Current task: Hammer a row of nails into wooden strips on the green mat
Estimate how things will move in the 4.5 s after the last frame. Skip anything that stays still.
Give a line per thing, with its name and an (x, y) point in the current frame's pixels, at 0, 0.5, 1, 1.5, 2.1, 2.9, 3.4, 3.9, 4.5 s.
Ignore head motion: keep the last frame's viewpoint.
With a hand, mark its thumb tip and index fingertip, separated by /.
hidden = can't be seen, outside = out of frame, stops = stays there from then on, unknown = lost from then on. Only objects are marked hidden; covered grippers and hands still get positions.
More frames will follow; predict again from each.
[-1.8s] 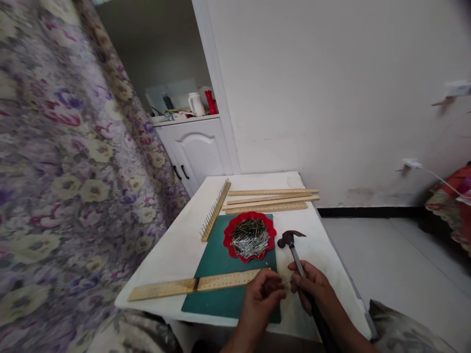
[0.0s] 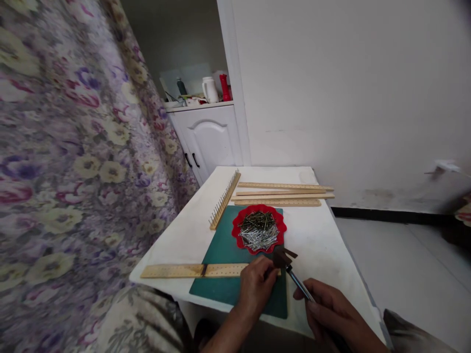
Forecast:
claw hammer with black handle: (306, 294) (306, 295) (313, 283) (315, 271) (313, 272) (311, 270) (317, 271) (317, 272) (313, 274)
silver nail: hidden hidden hidden hidden hidden (278, 243) (300, 277) (273, 256) (269, 260)
left hand: (273, 270)/(275, 276) (270, 271)/(274, 277) (274, 270)/(277, 274) (263, 248)/(266, 250) (264, 241)/(265, 243) (271, 249)/(274, 254) (296, 279)/(295, 278) (271, 256)/(272, 258) (266, 260)/(270, 266)
right hand: (307, 303)/(297, 300) (305, 303)/(300, 304) (313, 285)/(304, 288) (314, 270)/(303, 273) (310, 269)/(303, 273) (303, 267)/(302, 266) (307, 269)/(304, 262) (308, 268)/(303, 265) (304, 269)/(303, 269)

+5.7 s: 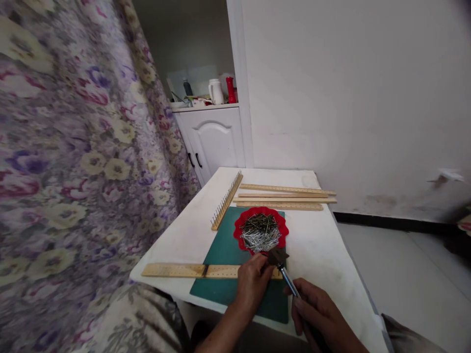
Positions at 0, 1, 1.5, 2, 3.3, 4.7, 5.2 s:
claw hammer with black handle: (296, 294) (311, 276) (313, 276) (312, 274) (315, 284) (310, 292) (306, 300)
silver nail: hidden hidden hidden hidden (304, 289) (275, 271) (276, 273)
left hand: (269, 266)/(271, 273) (268, 242)/(268, 244) (266, 241)/(268, 242) (265, 240)/(266, 241) (300, 292)/(305, 301) (273, 271)/(275, 275) (272, 273)/(275, 277)
right hand: (294, 298)/(291, 297) (307, 273)/(303, 275) (309, 274)/(304, 274) (307, 272)/(303, 272) (304, 283)/(304, 274) (310, 294)/(301, 294) (305, 307)/(299, 308)

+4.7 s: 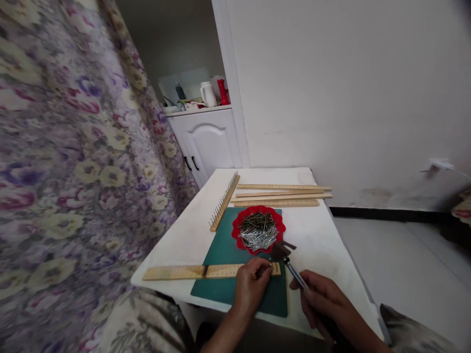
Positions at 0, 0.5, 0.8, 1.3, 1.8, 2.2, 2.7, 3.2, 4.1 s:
claw hammer with black handle: (303, 285) (299, 293) (301, 291) (308, 273) (306, 273) (306, 273) (310, 271) (307, 273) (307, 273)
silver nail: hidden hidden hidden hidden hidden hidden (294, 281) (296, 278) (264, 262)
left hand: (269, 268)/(271, 272) (269, 270)/(272, 274) (269, 270)/(272, 274) (260, 245)/(263, 246) (258, 241)/(258, 243) (257, 241)/(259, 242) (286, 285)/(288, 289) (294, 279)/(292, 281) (261, 263)/(263, 268)
right hand: (303, 287)/(295, 288) (298, 300)/(293, 302) (300, 297)/(294, 298) (305, 270)/(300, 273) (302, 270)/(297, 271) (302, 270)/(297, 272) (299, 269)/(300, 264) (299, 272)/(298, 269) (297, 273)/(296, 270)

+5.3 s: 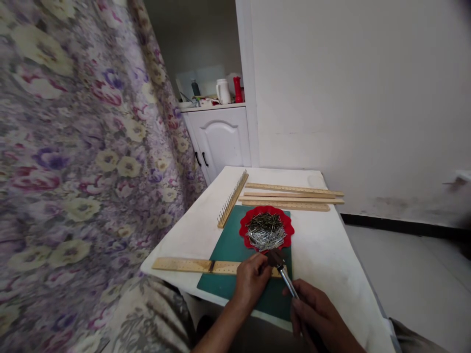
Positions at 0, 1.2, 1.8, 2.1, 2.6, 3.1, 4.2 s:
claw hammer with black handle: (295, 296) (312, 279) (315, 275) (314, 277) (320, 276) stops
silver nail: hidden hidden hidden hidden (304, 282) (304, 281) (272, 269)
left hand: (268, 267)/(270, 272) (271, 243)/(273, 247) (271, 242)/(273, 246) (271, 238)/(271, 244) (299, 283)/(302, 290) (301, 283)/(301, 285) (270, 270)/(273, 274)
right hand: (293, 298)/(288, 298) (309, 277)/(304, 279) (305, 274)/(306, 271) (305, 273)/(305, 272) (308, 270)/(308, 265) (308, 274)/(306, 269) (313, 280)/(308, 278)

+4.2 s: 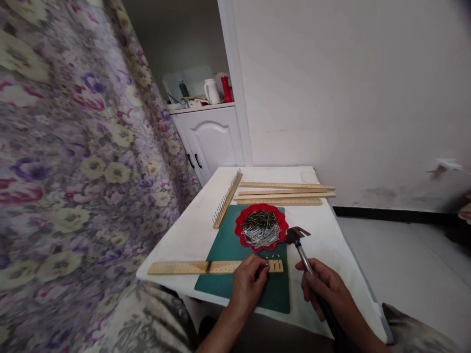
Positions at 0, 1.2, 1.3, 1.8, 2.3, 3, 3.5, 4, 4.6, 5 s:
claw hammer with black handle: (311, 272) (304, 281) (306, 277) (304, 274) (306, 271) (310, 274) (309, 272) (307, 272) (293, 287) (284, 289)
silver nail: hidden hidden hidden hidden (251, 244) (295, 280) (256, 260) (260, 260) stops
left hand: (265, 267)/(269, 271) (262, 265)/(265, 269) (257, 257)/(261, 259) (260, 238)/(261, 239) (251, 245)/(254, 248) (295, 283)/(292, 283) (256, 262)/(257, 266) (258, 261)/(261, 266) (260, 263)/(262, 267) (259, 265)/(261, 271)
right hand: (305, 273)/(301, 271) (301, 285)/(297, 285) (303, 279)/(298, 279) (301, 276)/(295, 277) (298, 272)/(297, 270) (299, 273)/(297, 269) (300, 271)/(297, 268) (298, 271)/(296, 268) (289, 288)/(284, 286) (279, 293)/(277, 292)

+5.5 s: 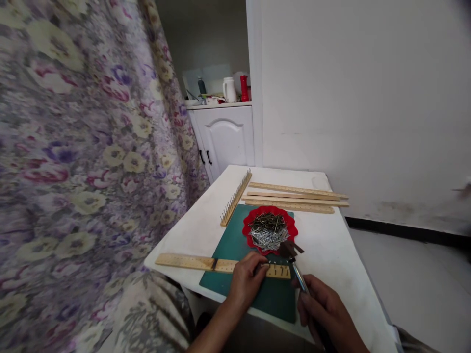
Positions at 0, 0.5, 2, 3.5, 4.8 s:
claw hammer with black handle: (305, 289) (313, 280) (326, 280) (318, 285) (299, 304)
silver nail: hidden hidden (304, 280) (270, 267) (268, 270)
left hand: (266, 265)/(269, 266) (269, 245)/(267, 245) (300, 288)/(297, 278) (269, 268)/(272, 272) (266, 271)/(270, 279)
right hand: (301, 291)/(296, 288) (308, 278)/(304, 278) (315, 275)/(312, 270) (307, 281)/(306, 278) (298, 310)/(293, 310)

